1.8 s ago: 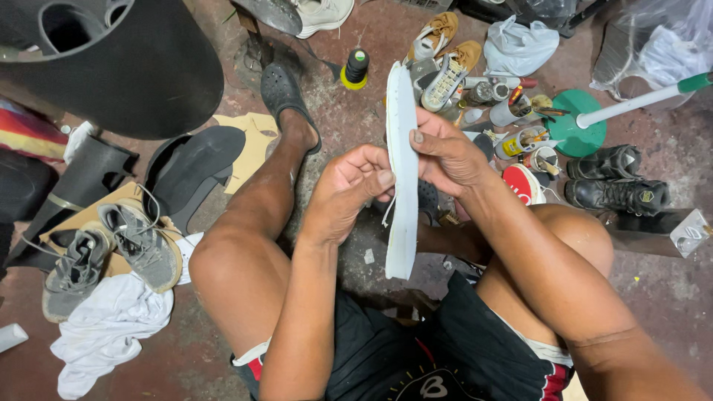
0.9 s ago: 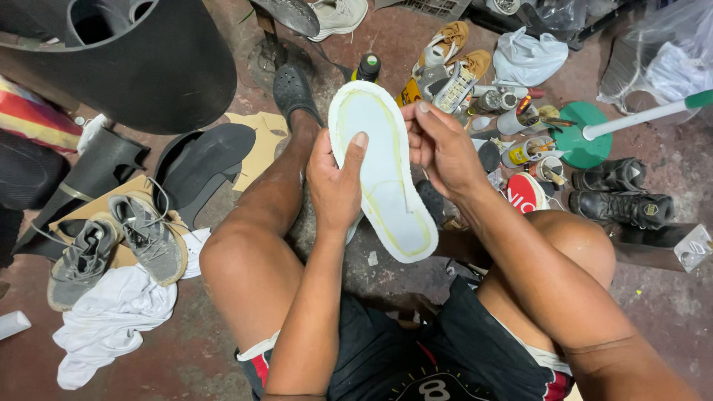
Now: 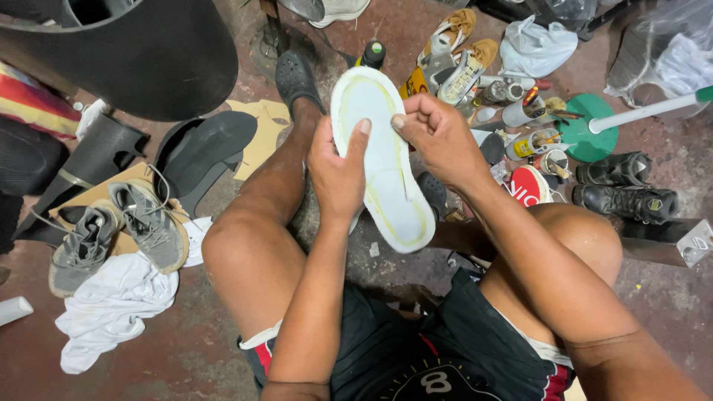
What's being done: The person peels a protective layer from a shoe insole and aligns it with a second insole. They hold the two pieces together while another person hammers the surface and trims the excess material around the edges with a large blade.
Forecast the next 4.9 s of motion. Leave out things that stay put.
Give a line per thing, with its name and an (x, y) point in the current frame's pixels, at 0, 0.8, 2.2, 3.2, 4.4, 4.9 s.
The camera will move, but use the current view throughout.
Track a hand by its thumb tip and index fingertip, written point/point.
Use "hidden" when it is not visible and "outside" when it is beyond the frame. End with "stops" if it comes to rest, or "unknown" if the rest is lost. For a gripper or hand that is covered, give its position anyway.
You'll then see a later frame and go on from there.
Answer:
white layered insole with yellowish glue outline: (382, 159) (345, 142) (344, 157) (369, 222) (322, 227) (300, 224)
left hand: (365, 123)/(357, 122) (332, 111)/(321, 111) (329, 121)/(327, 112) (331, 173)/(340, 169) (335, 200)/(358, 202) (293, 192)/(316, 192)
right hand: (398, 122)/(396, 124) (375, 164)/(383, 156) (370, 140)/(362, 145) (361, 183)/(358, 173) outside unknown

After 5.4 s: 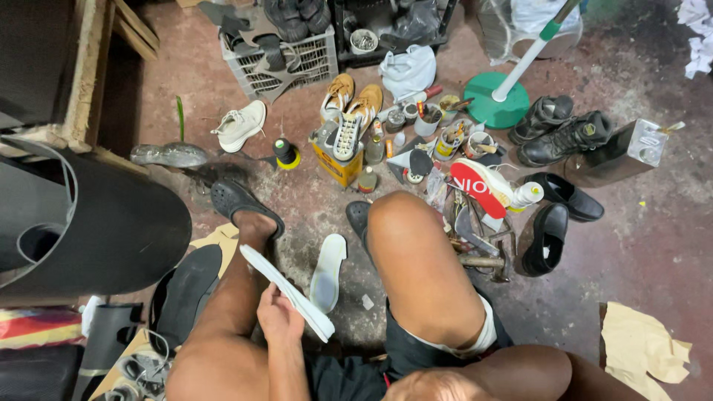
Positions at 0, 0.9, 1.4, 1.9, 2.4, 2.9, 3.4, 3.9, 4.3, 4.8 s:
white layered insole with yellowish glue outline: (287, 293) (280, 260) (303, 254) (299, 260) (310, 259) (327, 263) (307, 257) (282, 264) (284, 274) (316, 270)
left hand: (271, 281)/(280, 275) (262, 272)/(259, 263) (268, 274)/(274, 269) (276, 275)/(268, 265) (271, 270)/(284, 252) (295, 260)/(276, 233) (294, 270)/(294, 252) (275, 267)/(285, 250) (280, 274)/(297, 251) (317, 277)/(310, 256)
right hand: outside (320, 275)/(315, 254) (323, 272)/(321, 251) (321, 284)/(319, 255) (327, 272)/(317, 259) (338, 272)/(309, 291) (327, 266)/(323, 258) (323, 306)/(307, 282) (325, 324)/(305, 295) (324, 245)/(325, 251)

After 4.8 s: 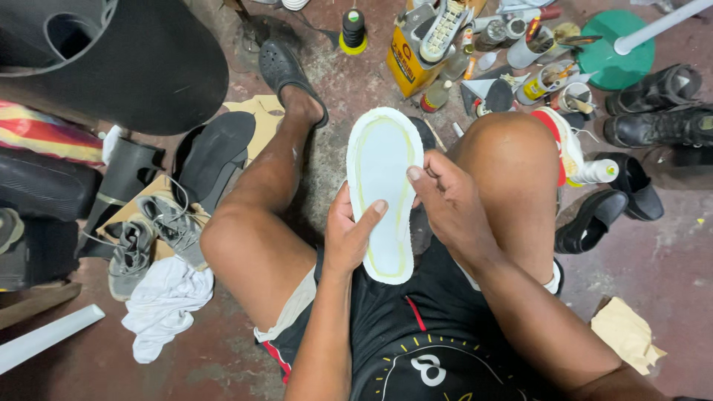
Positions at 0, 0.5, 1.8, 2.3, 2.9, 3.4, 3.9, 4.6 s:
white layered insole with yellowish glue outline: (384, 195) (337, 168) (323, 176) (326, 158) (337, 150) (344, 156) (342, 156) (343, 165)
claw hammer with wooden handle: hidden hidden (490, 255) (474, 262) (497, 234) (382, 123) (373, 127) (369, 129)
left hand: (383, 203)/(378, 176) (337, 178)/(331, 163) (328, 185)/(321, 177) (329, 174)/(323, 169) (332, 163)/(327, 166) (336, 168)/(325, 177) (337, 166)/(327, 175) (337, 175)/(324, 182)
right hand: (409, 173)/(405, 179) (469, 174)/(475, 127) (496, 255)/(489, 260) (494, 245)/(486, 246) (476, 236)/(478, 244) (379, 135)/(382, 139) (376, 139)/(378, 140) (373, 134)/(378, 132)

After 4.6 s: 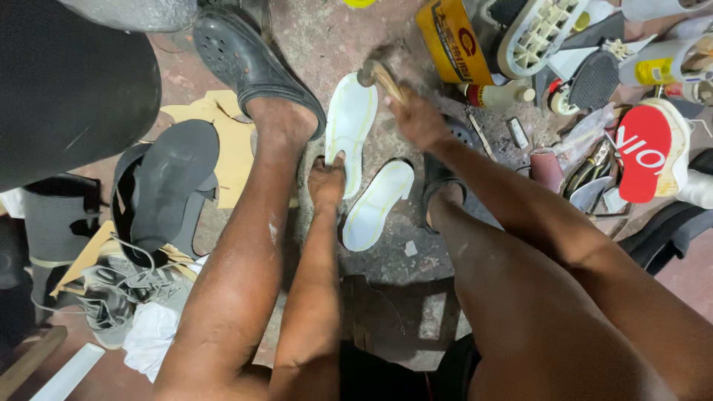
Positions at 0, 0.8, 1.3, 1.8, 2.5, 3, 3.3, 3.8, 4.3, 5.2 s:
white layered insole with yellowish glue outline: (350, 131) (358, 132) (361, 126) (363, 126) (368, 119) (352, 108) (369, 119) (387, 184) (358, 123) (358, 125)
claw hammer with wooden handle: (384, 82) (362, 74) (371, 87) (375, 113) (372, 102) (403, 93) (424, 106) (390, 131) (402, 110) (386, 123)
left hand: (342, 150)/(327, 155) (348, 153)/(337, 156) (354, 153)/(337, 158) (354, 141)/(339, 147) (343, 147)/(339, 151) (369, 165)/(368, 157) (391, 169)/(390, 159) (362, 171)/(345, 146) (346, 144)/(341, 143) (344, 125)/(338, 121)
right hand: (390, 94)/(398, 85) (366, 99)/(374, 83) (379, 110)/(392, 101) (378, 129)/(387, 104) (376, 118)/(388, 104) (395, 123)/(403, 97) (406, 150)/(415, 135) (416, 180)/(411, 159) (403, 135)/(422, 131) (387, 144)/(399, 134)

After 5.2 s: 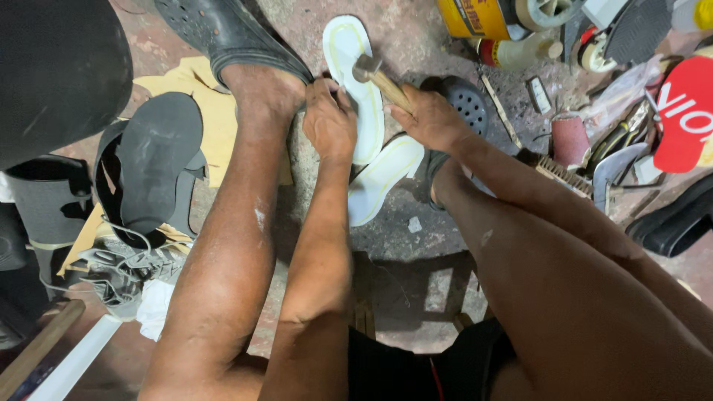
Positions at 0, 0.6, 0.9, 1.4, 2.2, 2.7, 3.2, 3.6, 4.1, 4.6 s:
white layered insole with yellowish glue outline: (355, 89) (353, 87) (352, 83) (357, 82) (363, 84) (367, 74) (379, 84) (377, 88) (379, 84) (365, 88)
claw hammer with wooden handle: (387, 86) (384, 81) (385, 79) (385, 80) (350, 68) (355, 64) (341, 20) (377, 55) (386, 39) outside
left hand: (340, 89)/(332, 85) (329, 97)/(325, 89) (334, 101)/(329, 93) (351, 112)/(343, 117) (355, 109)/(345, 117) (361, 98)/(352, 103) (377, 111)/(369, 101) (369, 109)/(367, 104) (367, 112)/(365, 108) (362, 112)/(363, 110)
right hand: (388, 110)/(402, 98) (384, 105)/(396, 94) (385, 104)/(396, 92) (388, 103)/(404, 91) (369, 91)/(372, 71) (367, 82)/(385, 65) (362, 41)/(359, 31) (385, 72)/(402, 63) (386, 52)/(393, 46) (420, 30)/(415, 52)

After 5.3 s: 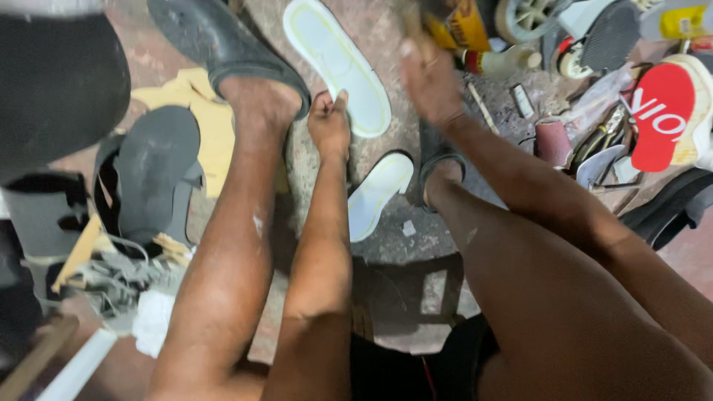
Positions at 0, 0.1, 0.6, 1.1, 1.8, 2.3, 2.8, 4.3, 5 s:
white layered insole with yellowish glue outline: (338, 68) (336, 69) (336, 61) (309, 132) outside outside outside outside outside
claw hammer with wooden handle: (411, 25) (384, 45) (393, 71) (429, 118) hidden hidden hidden hidden hidden
left hand: (344, 99)/(343, 104) (342, 90)/(341, 93) (340, 94)/(338, 100) (319, 156)/(338, 141) outside outside outside outside outside/(395, 391)
right hand: (405, 57)/(402, 73) (380, 71)/(383, 71) (404, 98)/(406, 85) (433, 135)/(446, 107) outside outside outside outside outside

